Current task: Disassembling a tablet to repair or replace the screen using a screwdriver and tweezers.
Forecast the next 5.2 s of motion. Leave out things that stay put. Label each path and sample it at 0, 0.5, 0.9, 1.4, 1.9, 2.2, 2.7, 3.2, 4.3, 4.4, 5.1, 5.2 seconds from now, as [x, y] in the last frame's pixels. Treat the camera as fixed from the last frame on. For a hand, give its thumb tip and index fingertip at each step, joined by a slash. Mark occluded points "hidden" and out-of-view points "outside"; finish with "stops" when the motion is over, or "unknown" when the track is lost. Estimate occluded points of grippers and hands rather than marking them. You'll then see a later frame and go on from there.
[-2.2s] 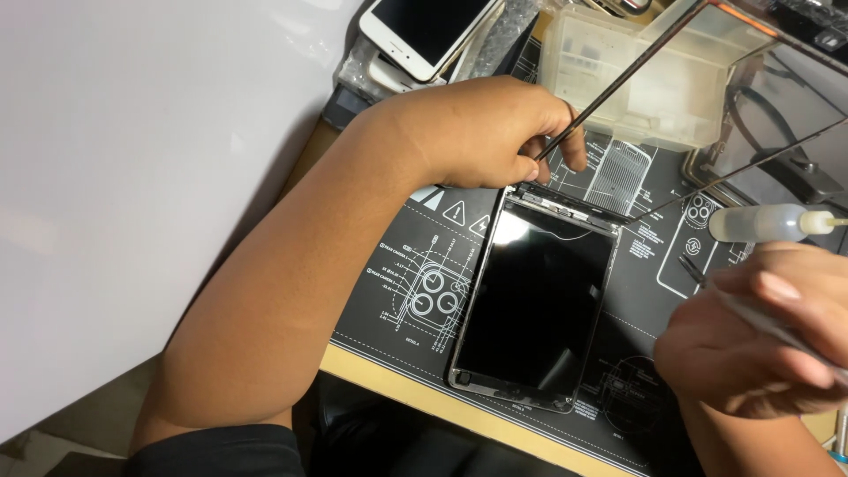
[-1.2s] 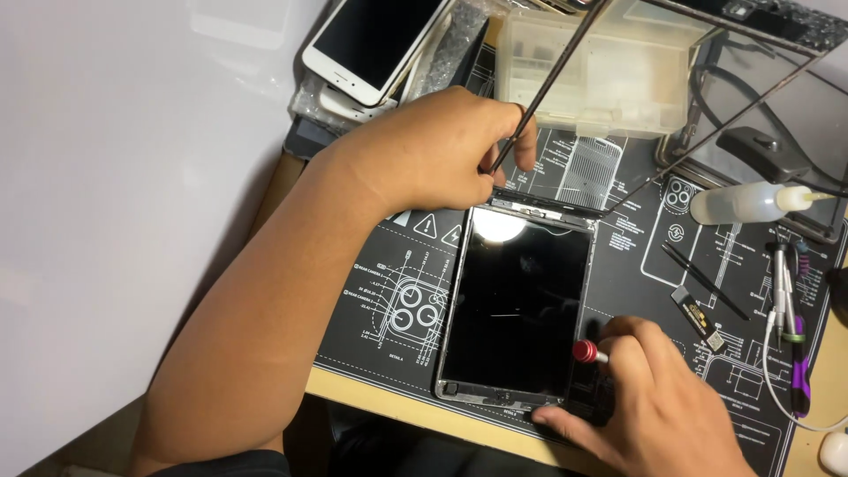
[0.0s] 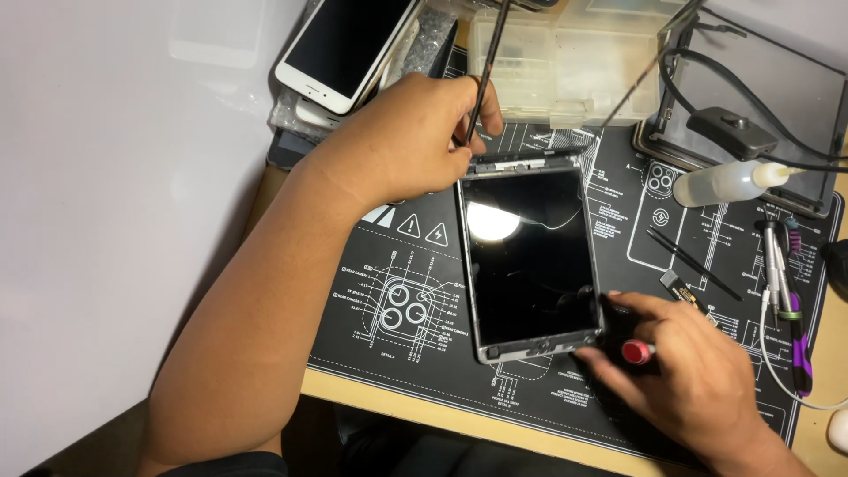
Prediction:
black tablet: [530, 258] [542, 246] [544, 246] [544, 244] [543, 244] [543, 244] [545, 245] [544, 245] [534, 249] stops
tablet front glass panel: [563, 64] [556, 67] [555, 70] [554, 66] [554, 66] [555, 65] [558, 64] [562, 60] [578, 44] stops
silver screwdriver with red cap: [649, 350] [653, 354] [649, 363] [648, 362] [646, 361] [631, 359] [648, 359] [680, 415] [476, 203] stops
left hand: [444, 148]/[489, 141] [454, 144]/[485, 131] [451, 147]/[485, 132] [450, 147]/[484, 131] [452, 146]/[483, 130] [452, 146]/[483, 130] [453, 148]/[487, 129] [472, 142]/[487, 130] [464, 145]/[484, 130] stops
right hand: [581, 357]/[641, 352] [608, 328]/[644, 333] [611, 324]/[630, 325] [612, 327]/[624, 316] [610, 326]/[625, 313] [612, 327]/[619, 306] [611, 327]/[632, 303] [651, 387]/[623, 347] [499, 172]/[476, 166] [500, 171]/[472, 168] [507, 173]/[475, 163] [504, 175]/[480, 168]

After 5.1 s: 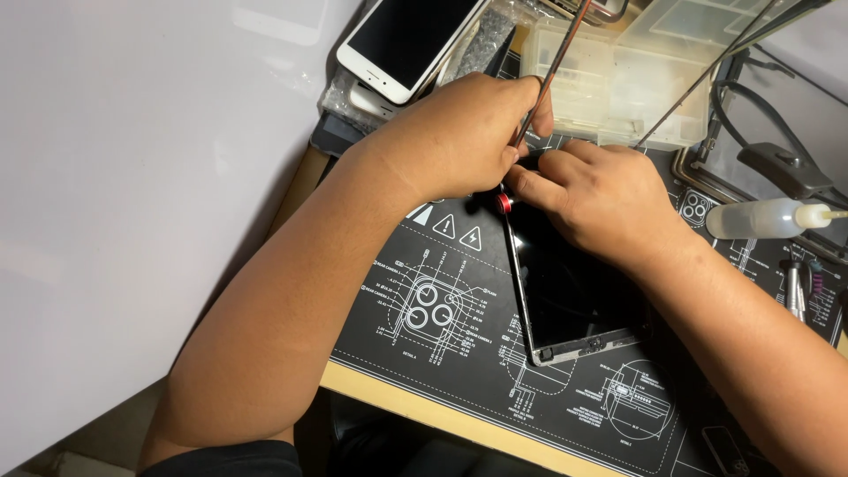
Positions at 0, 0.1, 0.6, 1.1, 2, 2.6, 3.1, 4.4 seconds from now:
silver screwdriver with red cap: [511, 201] [509, 204] [507, 203] [510, 203] [524, 194] [722, 180] [606, 154] [573, 143]
left hand: [512, 144]/[534, 134] [512, 145]/[535, 135] [515, 146]/[534, 132] [514, 143]/[535, 131] [512, 146]/[536, 134] [505, 146]/[537, 134] [499, 152]/[541, 132] [498, 155]/[528, 133]
right hand: [545, 182]/[514, 169] [541, 184]/[518, 174] [541, 181]/[527, 178] [512, 189]/[522, 173] [541, 171]/[524, 166] [743, 180]/[699, 167] [569, 172]/[695, 84] [545, 161]/[626, 120]

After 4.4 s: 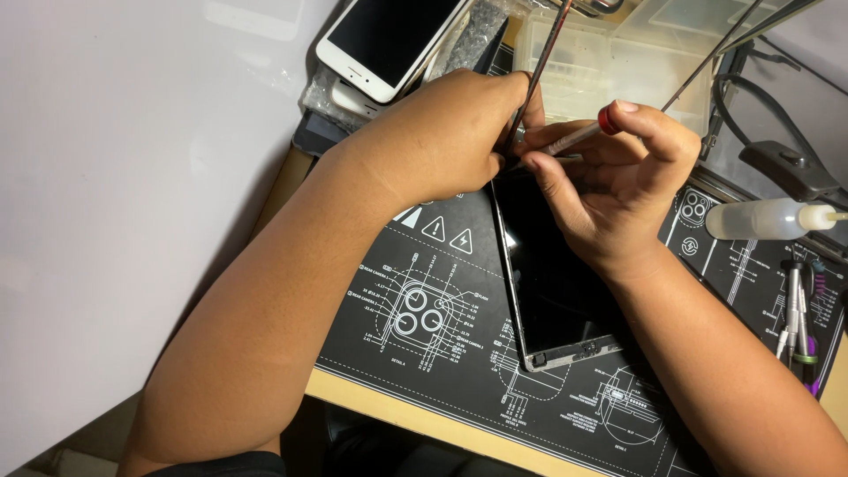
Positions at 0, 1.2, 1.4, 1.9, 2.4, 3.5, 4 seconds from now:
tablet front glass panel: [633, 64] [619, 70] [616, 72] stops
silver screwdriver with red cap: [563, 143] [564, 141] [555, 147] [570, 147] [561, 148] [536, 156] [539, 148]
left hand: [487, 155]/[518, 131] [486, 154]/[528, 121] [490, 155]/[529, 121] [489, 160]/[528, 121] [491, 156]/[530, 122] [510, 161]/[524, 133] [504, 162]/[518, 134]
right hand: [535, 161]/[618, 120] [538, 158]/[623, 115] [532, 164]/[607, 124] [536, 163]/[629, 132] [530, 164]/[611, 130] [535, 170]/[581, 138] [524, 156]/[585, 133]

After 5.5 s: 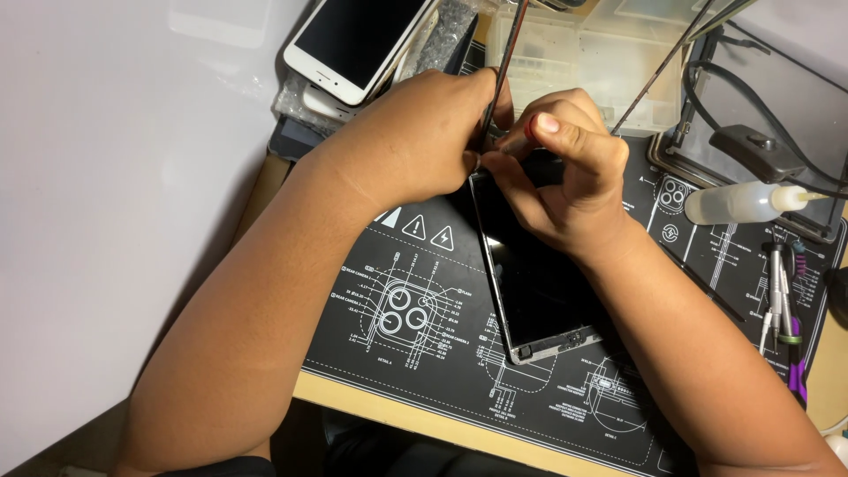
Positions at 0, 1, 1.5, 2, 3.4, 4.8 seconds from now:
black tablet: [543, 260] [543, 262] [544, 260] [543, 263] [549, 260] [567, 258]
tablet front glass panel: [587, 64] [589, 61] [590, 61] [591, 64] [597, 56] [635, 90]
silver screwdriver with red cap: [509, 142] [505, 155] [510, 143] [501, 164] [512, 147] [663, 218]
left hand: [480, 159]/[485, 128] [483, 161]/[490, 128] [473, 154]/[492, 129] [476, 170]/[487, 125] [472, 152]/[496, 137] [502, 148]/[474, 192]
right hand: [495, 150]/[549, 126] [495, 166]/[540, 145] [503, 150]/[550, 133] [506, 175]/[540, 155] [507, 160]/[550, 134] [681, 211]/[705, 177]

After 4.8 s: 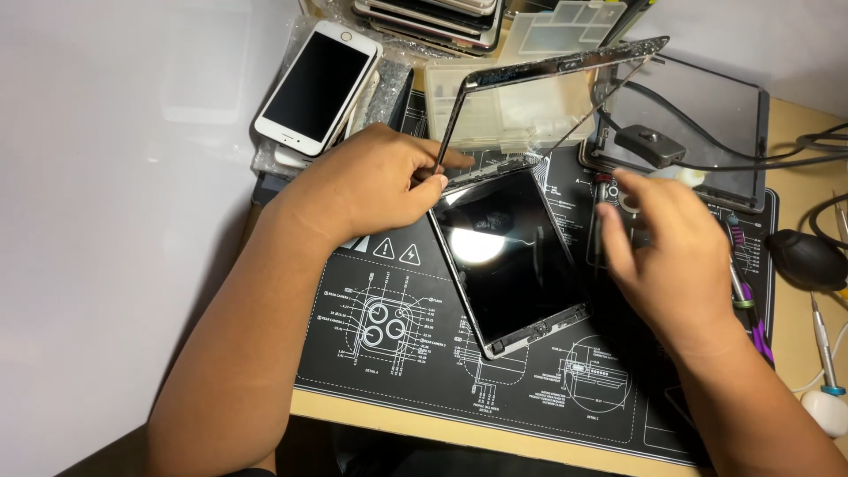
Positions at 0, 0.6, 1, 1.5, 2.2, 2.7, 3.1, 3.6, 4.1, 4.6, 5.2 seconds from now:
black tablet: [507, 258] [513, 258] [513, 261] [510, 264] [506, 259] [505, 265] [518, 268] [562, 237] [571, 249] [559, 272] [570, 282]
tablet front glass panel: [530, 117] [543, 241] [528, 262] [518, 264] [506, 259] [505, 265] [518, 268] [562, 237] [571, 249] [559, 272] [570, 282]
silver screwdriver with red cap: [599, 215] [596, 197] stops
left hand: [437, 176]/[423, 215] [421, 220]/[474, 196] [440, 252]/[458, 193] [435, 257]/[447, 198] [437, 243]/[436, 203] [437, 206]/[441, 184] [455, 219]/[457, 214] [471, 185]/[482, 169] [457, 253]/[471, 226] [496, 221]/[514, 217] [556, 244]/[531, 233]
right hand: [606, 206]/[618, 175] [667, 266]/[631, 202] [640, 326]/[599, 266] [573, 351]/[576, 288] [562, 338]/[555, 288] [569, 333]/[557, 292] [578, 334]/[572, 298] [642, 320]/[663, 237] [675, 284]/[642, 251] [656, 289]/[626, 274] [665, 296]/[641, 312]

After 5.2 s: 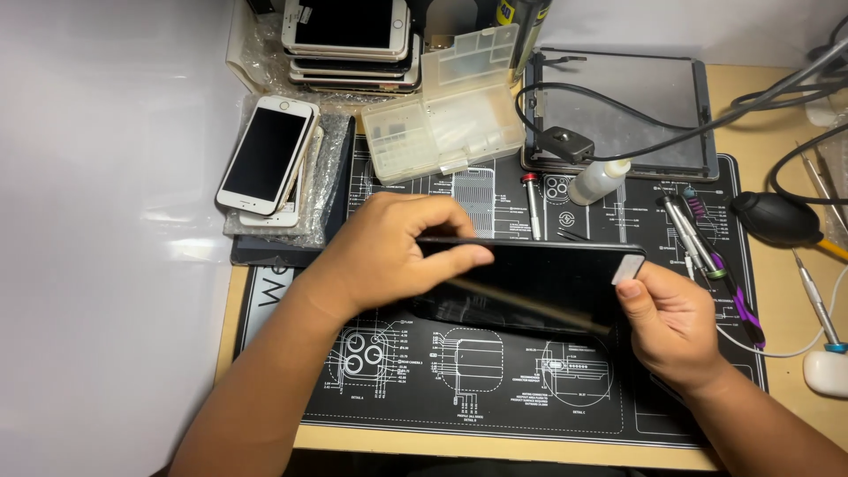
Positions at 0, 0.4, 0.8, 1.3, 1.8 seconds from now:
black tablet: [523, 285] [535, 289] [509, 262] [508, 260] [510, 278]
tablet front glass panel: [523, 285] [535, 289] [509, 262] [508, 260] [510, 278]
left hand: [486, 256]/[466, 249] [576, 277]/[567, 246] [545, 223]/[572, 198] [573, 342]/[586, 167] [586, 353]/[573, 203]
right hand: [626, 282]/[611, 300] [636, 276]/[602, 256] [608, 305]/[602, 238] [607, 290]/[592, 241] [609, 299]/[588, 267]

